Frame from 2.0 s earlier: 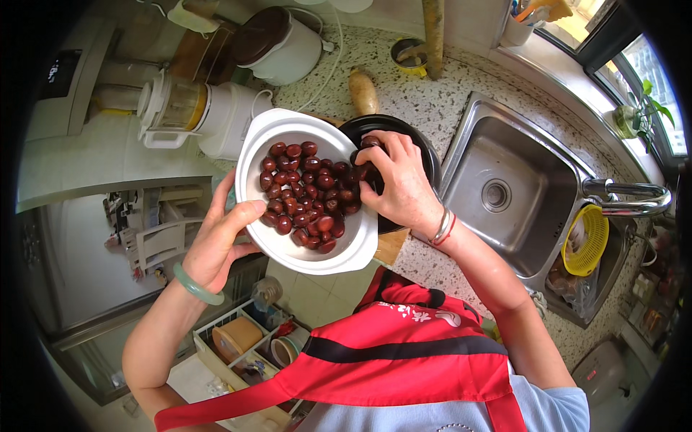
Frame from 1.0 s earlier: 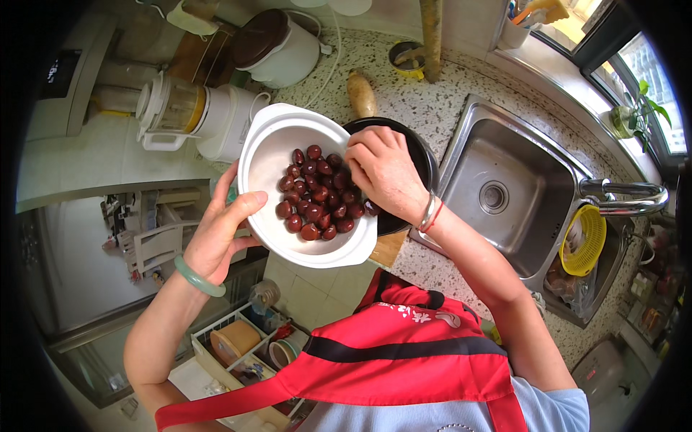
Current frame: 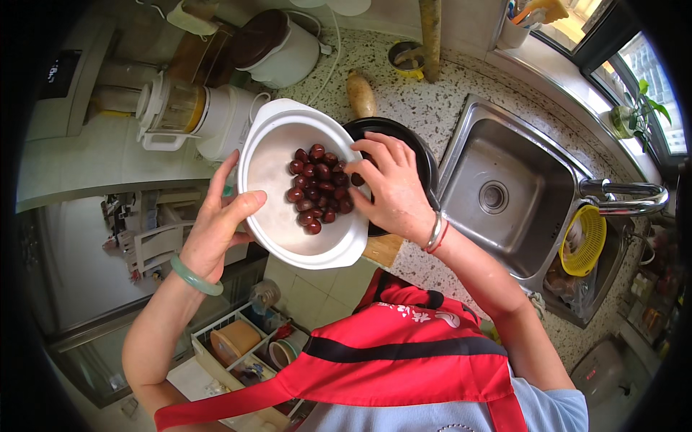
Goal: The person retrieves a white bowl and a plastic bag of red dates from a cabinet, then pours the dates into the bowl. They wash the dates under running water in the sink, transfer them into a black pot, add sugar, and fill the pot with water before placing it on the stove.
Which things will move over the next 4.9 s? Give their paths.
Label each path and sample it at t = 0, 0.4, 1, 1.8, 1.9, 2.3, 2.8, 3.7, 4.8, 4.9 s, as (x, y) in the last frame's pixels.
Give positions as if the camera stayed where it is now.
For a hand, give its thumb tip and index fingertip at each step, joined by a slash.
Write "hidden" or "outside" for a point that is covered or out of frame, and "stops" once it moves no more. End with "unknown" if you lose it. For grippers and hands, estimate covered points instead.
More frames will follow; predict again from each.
white ceramic bowl: (304, 185) (307, 182) (297, 178) (300, 178) (299, 178) (297, 178) (294, 182) (513, 225) (544, 214) (546, 218)
red dates: (320, 188) (312, 174) (321, 176) (325, 180) (321, 175) (323, 180) (348, 181) (384, 174) stops
left hand: (263, 190)/(238, 158) (267, 189)/(241, 154) (258, 182)/(233, 147) (265, 184)/(237, 142) (262, 183)/(236, 143) (261, 183)/(234, 143) (254, 187)/(229, 149) (477, 246)/(480, 227) (516, 234)/(515, 196) (519, 238)/(517, 193)
right hand: (356, 193)/(348, 171) (311, 205)/(297, 179) (348, 190)/(344, 170) (327, 187)/(324, 174) (330, 186)/(327, 174) (334, 188)/(330, 172) (355, 184)/(349, 173) (554, 251)/(547, 233) (569, 201)/(555, 198) (536, 186)/(526, 179)

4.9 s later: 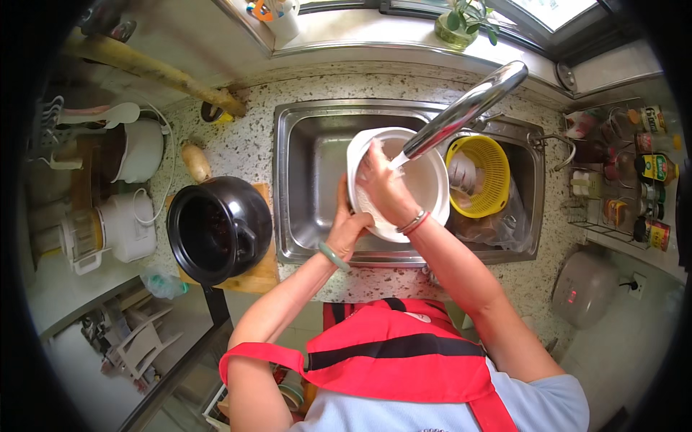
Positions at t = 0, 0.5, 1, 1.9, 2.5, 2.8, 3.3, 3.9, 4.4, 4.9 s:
white ceramic bowl: (397, 184) (356, 187) (339, 190) (352, 184) (347, 194) (350, 189) (334, 203) (306, 245) (260, 335) hidden
left hand: (370, 220)/(354, 176) (347, 221)/(325, 182) (336, 218)/(319, 184) (341, 221)/(319, 184) (335, 225)/(316, 189) (335, 224)/(325, 193) (337, 200)/(308, 200) (329, 224)/(313, 200) (288, 244)/(290, 228) (225, 304)/(220, 249)
right hand: (369, 159)/(363, 155) (370, 206)/(373, 193) (371, 201)/(368, 178) (342, 199)/(343, 178) (376, 186)/(372, 152) (328, 212)/(320, 178) (352, 220)/(357, 220) (374, 194)/(366, 202) (339, 283)/(343, 271) (313, 271)/(306, 235)

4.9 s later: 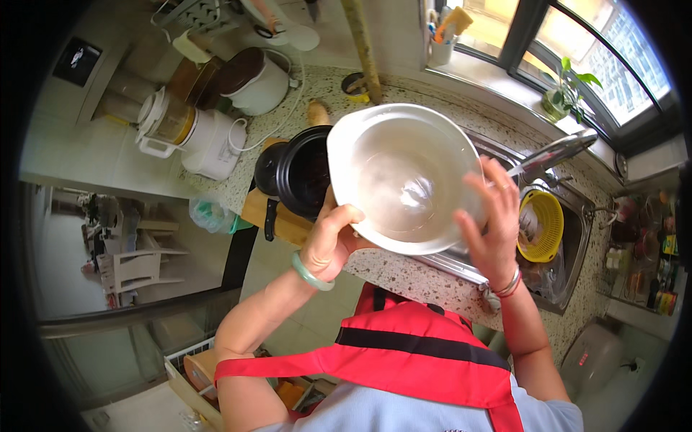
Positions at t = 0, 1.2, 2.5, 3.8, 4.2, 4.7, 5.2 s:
white ceramic bowl: (404, 178) (541, 311) (572, 324) stops
red dates: (317, 173) hidden hidden (328, 183) (404, 215) (406, 216) (410, 218)
black two-handled pot: (308, 172) (308, 172) (308, 172) (328, 188) (412, 209) (417, 207) (420, 210)
left hand: (362, 210)/(363, 173) (504, 286)/(499, 268) (476, 242)/(473, 239) (288, 185)/(292, 168) (375, 186)/(370, 174) (393, 172)/(385, 167) (394, 168)/(395, 173)
right hand: (455, 212)/(471, 177) (521, 341)/(526, 332) (563, 349)/(558, 343) (360, 208)/(379, 221) (470, 233)/(448, 234) (463, 238)/(441, 240) (465, 237)/(446, 242)

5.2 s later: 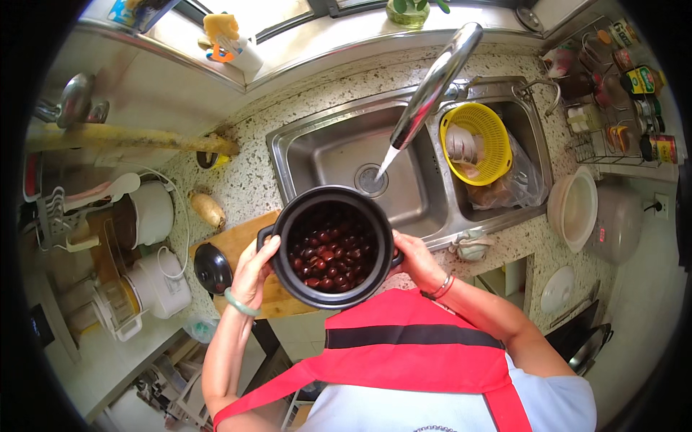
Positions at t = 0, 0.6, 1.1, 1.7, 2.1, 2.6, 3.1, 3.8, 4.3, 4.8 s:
red dates: (330, 257) (374, 196) (373, 189) (373, 186) stops
black two-handled pot: (331, 246) (376, 188) (376, 184) (375, 182) stops
left hand: (275, 238)/(284, 233) (329, 175)/(327, 182) (340, 178)/(336, 180) (341, 178)/(335, 181) (341, 180)/(335, 182) (334, 182)/(328, 180) (342, 201)/(335, 191) (464, 204)/(468, 202) (571, 115)/(566, 113) (579, 112)/(566, 115)
right hand: (396, 229)/(382, 244) (431, 182)/(422, 195) (423, 177)/(416, 186) (420, 176)/(416, 184) (421, 181)/(418, 188) (409, 193)/(413, 179) (361, 195)/(372, 172) (405, 205)/(395, 190) (536, 164)/(518, 150) (590, 139)/(578, 127)

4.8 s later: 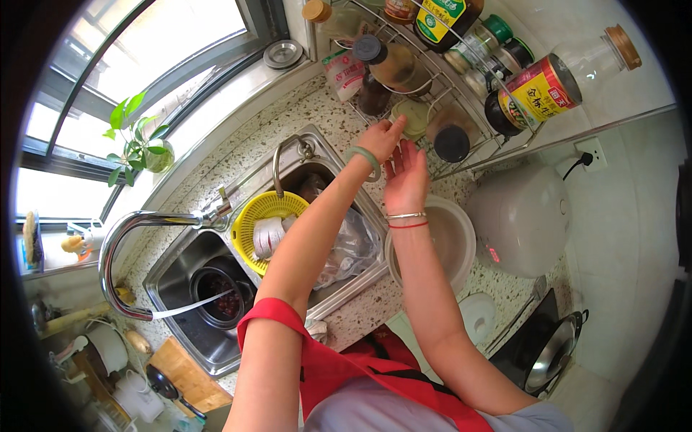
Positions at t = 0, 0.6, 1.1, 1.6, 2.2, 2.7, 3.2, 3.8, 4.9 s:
sugar jar with green flip lid: (409, 119) (342, 195) (246, 330) (217, 344) (208, 342) (209, 341) (212, 343) (218, 338) (377, 152)
small cream plastic spoon: hidden hidden hidden (219, 345) (218, 346) (215, 315) (220, 321) (222, 335) hidden
left hand: (404, 120)/(397, 130) (330, 208)/(335, 226) (263, 348)/(264, 346) (232, 365)/(229, 364) (222, 363)/(219, 362) (222, 359)/(221, 359) (224, 361)/(223, 362) (229, 358)/(230, 356) (358, 164)/(369, 176)
right hand: (426, 150)/(409, 141) (389, 222)/(369, 214) (261, 331)/(254, 324) (226, 346)/(227, 344) (221, 343)/(227, 343) (224, 315)/(230, 317) (226, 318)/(232, 319) (231, 332)/(237, 333) (379, 189)/(387, 168)

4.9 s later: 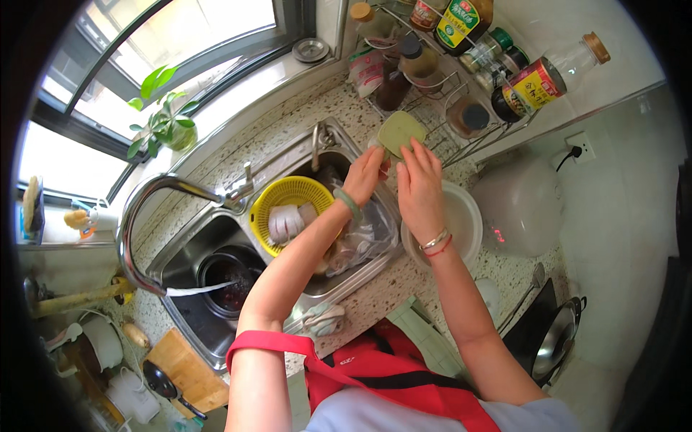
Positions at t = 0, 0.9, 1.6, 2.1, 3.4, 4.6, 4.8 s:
red dates: (235, 289) (235, 289) (235, 289) (235, 289) (242, 282) (193, 348) (186, 354)
black two-handled pot: (231, 282) (231, 282) (231, 282) (231, 282) (241, 279) (191, 341) (184, 347)
sugar jar with green flip lid: (398, 137) (427, 115) (416, 121) stops
left hand: (379, 149)/(387, 161) (409, 116)/(407, 120) (228, 308)/(224, 301) (207, 294)/(203, 288) (212, 285)/(211, 281) (163, 355)/(165, 343) (157, 361)/(158, 349)
right hand: (402, 167)/(407, 151) (419, 142)/(426, 126) (266, 255)/(265, 246) (265, 189)/(269, 180) (271, 263)/(279, 247) (214, 305)/(217, 302) (205, 309)/(209, 306)

